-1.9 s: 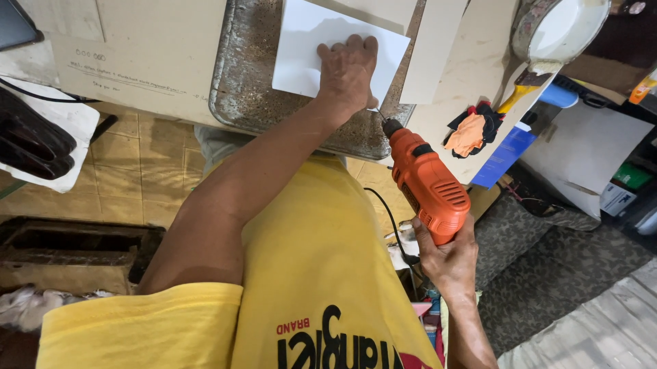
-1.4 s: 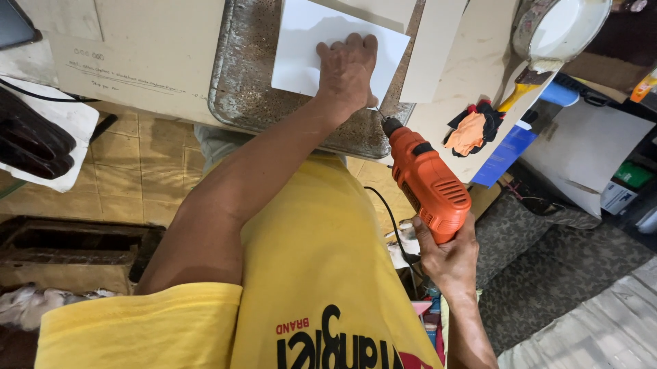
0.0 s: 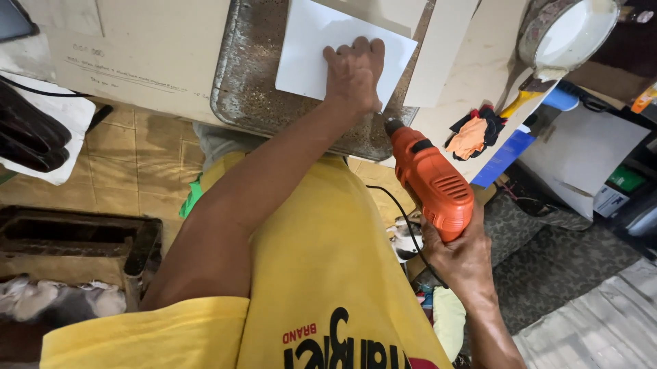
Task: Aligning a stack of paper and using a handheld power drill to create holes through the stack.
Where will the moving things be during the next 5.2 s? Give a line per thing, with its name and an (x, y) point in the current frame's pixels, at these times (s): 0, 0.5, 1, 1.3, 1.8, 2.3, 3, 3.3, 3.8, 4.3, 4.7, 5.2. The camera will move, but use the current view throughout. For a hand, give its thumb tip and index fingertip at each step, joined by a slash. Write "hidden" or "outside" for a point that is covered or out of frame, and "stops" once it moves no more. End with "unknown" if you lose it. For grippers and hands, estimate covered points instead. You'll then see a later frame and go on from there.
orange corded power drill: (430, 180) (429, 180) (426, 177) (425, 176) (421, 172) (420, 170) (418, 167) (417, 169) (416, 168) (423, 171) (454, 216) (392, 234)
left hand: (379, 108)/(371, 51) (371, 98)/(368, 55) (370, 99)/(368, 57) (372, 99)/(367, 54) (377, 100)/(366, 53) (374, 100)/(366, 53) (376, 103)/(366, 53) (382, 102)/(367, 62) (377, 103)/(368, 55) (380, 105)/(369, 54) (373, 104)/(368, 50) (380, 103)/(372, 58)
right hand: (424, 224)/(455, 189) (424, 224)/(455, 189) (421, 221)/(451, 184) (420, 218)/(452, 181) (414, 213)/(448, 177) (413, 211)/(447, 175) (414, 208)/(443, 171) (415, 209)/(442, 169) (414, 209)/(439, 171) (419, 211)/(447, 178) (437, 256)/(465, 233) (373, 268)/(391, 262)

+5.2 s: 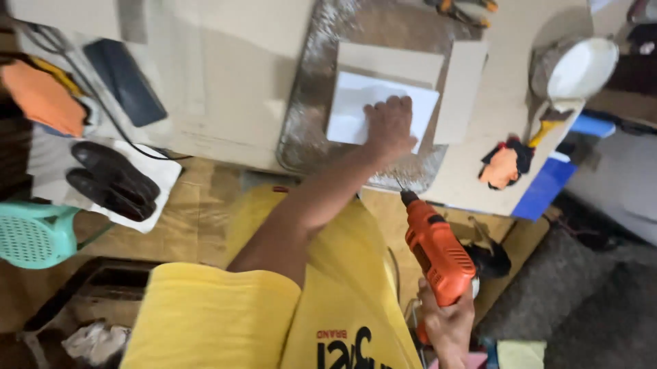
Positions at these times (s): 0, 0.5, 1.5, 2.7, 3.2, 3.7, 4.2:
orange corded power drill: (438, 249) (418, 239) (378, 215) (365, 195) (364, 194) (364, 191) (357, 186)
left hand: (415, 139)/(404, 105) (392, 130)/(402, 114) (333, 133)/(334, 106) (334, 134)/(336, 108) (330, 130)/(336, 108) (329, 129)/(337, 107) (326, 126)/(336, 107)
right hand: (424, 281)/(441, 277) (406, 272)/(431, 255) (372, 255)/(393, 245) (359, 235)/(386, 203) (358, 231)/(388, 199) (361, 231)/(392, 195) (355, 228)/(384, 189)

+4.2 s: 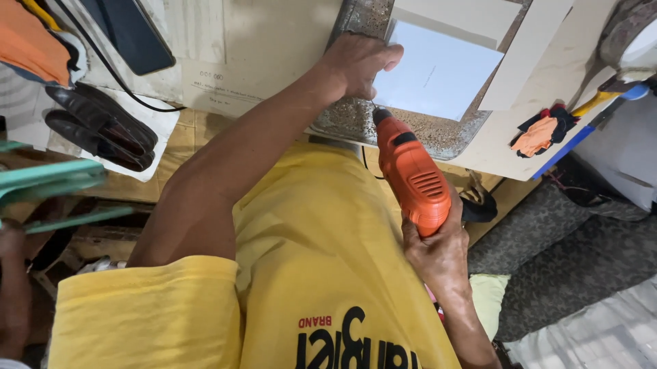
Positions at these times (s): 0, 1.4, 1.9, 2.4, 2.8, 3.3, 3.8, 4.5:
orange corded power drill: (413, 173) (403, 164) (401, 159) (406, 162) (416, 181) (428, 217) (458, 219) (476, 208)
left hand: (367, 88)/(383, 68) (367, 87)/(383, 67) (368, 86)/(384, 66) (367, 88)/(384, 67) (367, 85)/(383, 68) (371, 111)/(384, 69) (383, 98)/(384, 68) (406, 110)/(406, 95)
right hand: (409, 220)/(442, 179) (400, 210)/(431, 172) (398, 205)/(427, 168) (401, 208)/(429, 168) (407, 230)/(445, 192) (416, 250)/(440, 234) (447, 254)/(464, 239) (463, 244)/(478, 226)

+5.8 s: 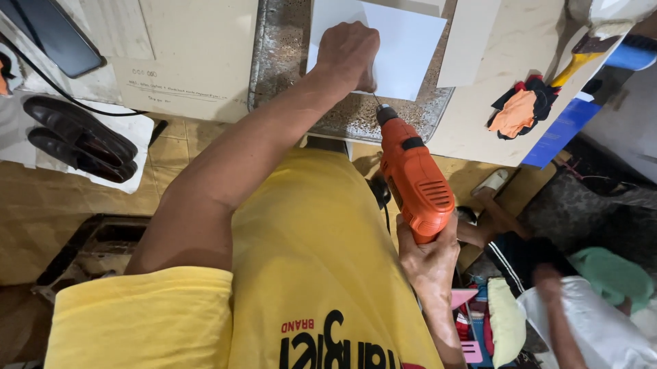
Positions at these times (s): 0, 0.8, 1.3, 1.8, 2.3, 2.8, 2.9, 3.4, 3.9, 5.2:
orange corded power drill: (416, 177) (417, 173) (415, 163) (410, 162) (407, 156) (404, 150) (405, 149) (407, 151) (417, 169) (382, 181)
left hand: (370, 90)/(358, 63) (368, 86)/(362, 63) (368, 87)/(365, 62) (366, 83)/(366, 63) (370, 85)/(369, 64) (370, 84)/(366, 65) (366, 81)/(366, 67) (368, 81)/(363, 67) (366, 83)/(361, 66) (335, 71)/(337, 59)
right hand: (405, 221)/(430, 200) (406, 218)/(441, 192) (403, 206)/(443, 176) (396, 203)/(436, 177) (393, 197)/(430, 172) (394, 195)/(427, 166) (393, 193)/(430, 161) (396, 193)/(427, 166) (402, 213)/(435, 190) (371, 227)/(392, 206)

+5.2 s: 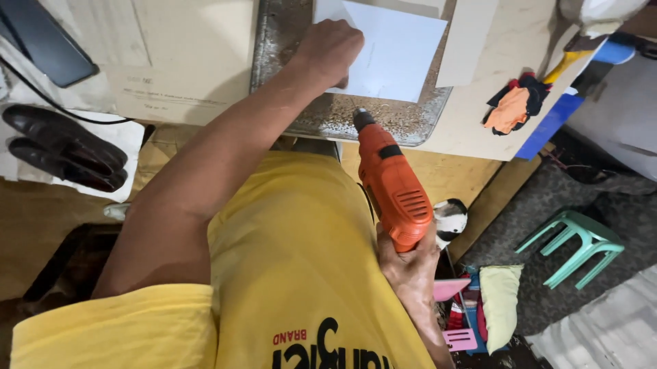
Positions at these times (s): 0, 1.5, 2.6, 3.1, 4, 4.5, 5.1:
orange corded power drill: (393, 184) (394, 176) (392, 166) (385, 160) (381, 154) (380, 152) (377, 148)
left hand: (336, 74)/(339, 62) (340, 87)/(342, 58) (349, 79)/(350, 59) (346, 72)/(355, 61) (344, 62)/(354, 62) (346, 64)/(356, 59) (346, 67)/(351, 63)
right hand: (385, 230)/(404, 209) (383, 219)/(406, 203) (385, 211)/(423, 176) (378, 208)/(417, 168) (373, 200)/(412, 162) (377, 200)/(412, 160) (372, 194)/(402, 156)

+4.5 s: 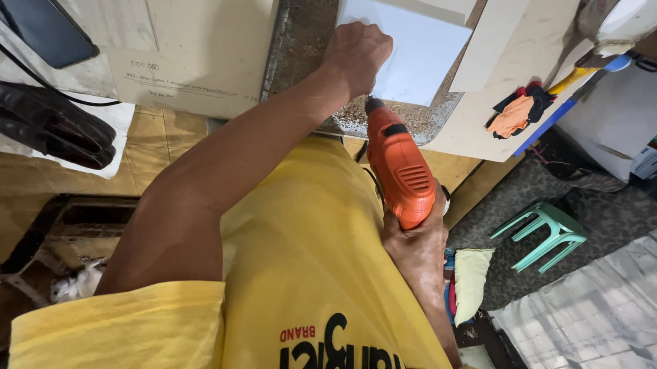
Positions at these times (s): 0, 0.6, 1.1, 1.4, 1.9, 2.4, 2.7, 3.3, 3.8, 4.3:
orange corded power drill: (400, 166) (399, 163) (401, 174) (440, 216) (507, 154) (504, 122) (494, 121) stops
left hand: (364, 64)/(376, 59) (364, 66)/(370, 62) (378, 71)/(377, 60) (364, 64)/(372, 60) (365, 97)/(366, 60) (352, 95)/(385, 72) (359, 92)/(382, 75) (361, 102)/(384, 67) (361, 95)/(389, 69) (171, 83)/(165, 81)
right hand: (393, 213)/(429, 175) (390, 207)/(421, 172) (390, 217)/(423, 181) (419, 260)/(436, 249) (500, 182)/(486, 169) (494, 146)/(478, 132) (476, 148)/(471, 135) (451, 172)/(442, 173) (394, 165)/(387, 170) (336, 165)/(336, 177)

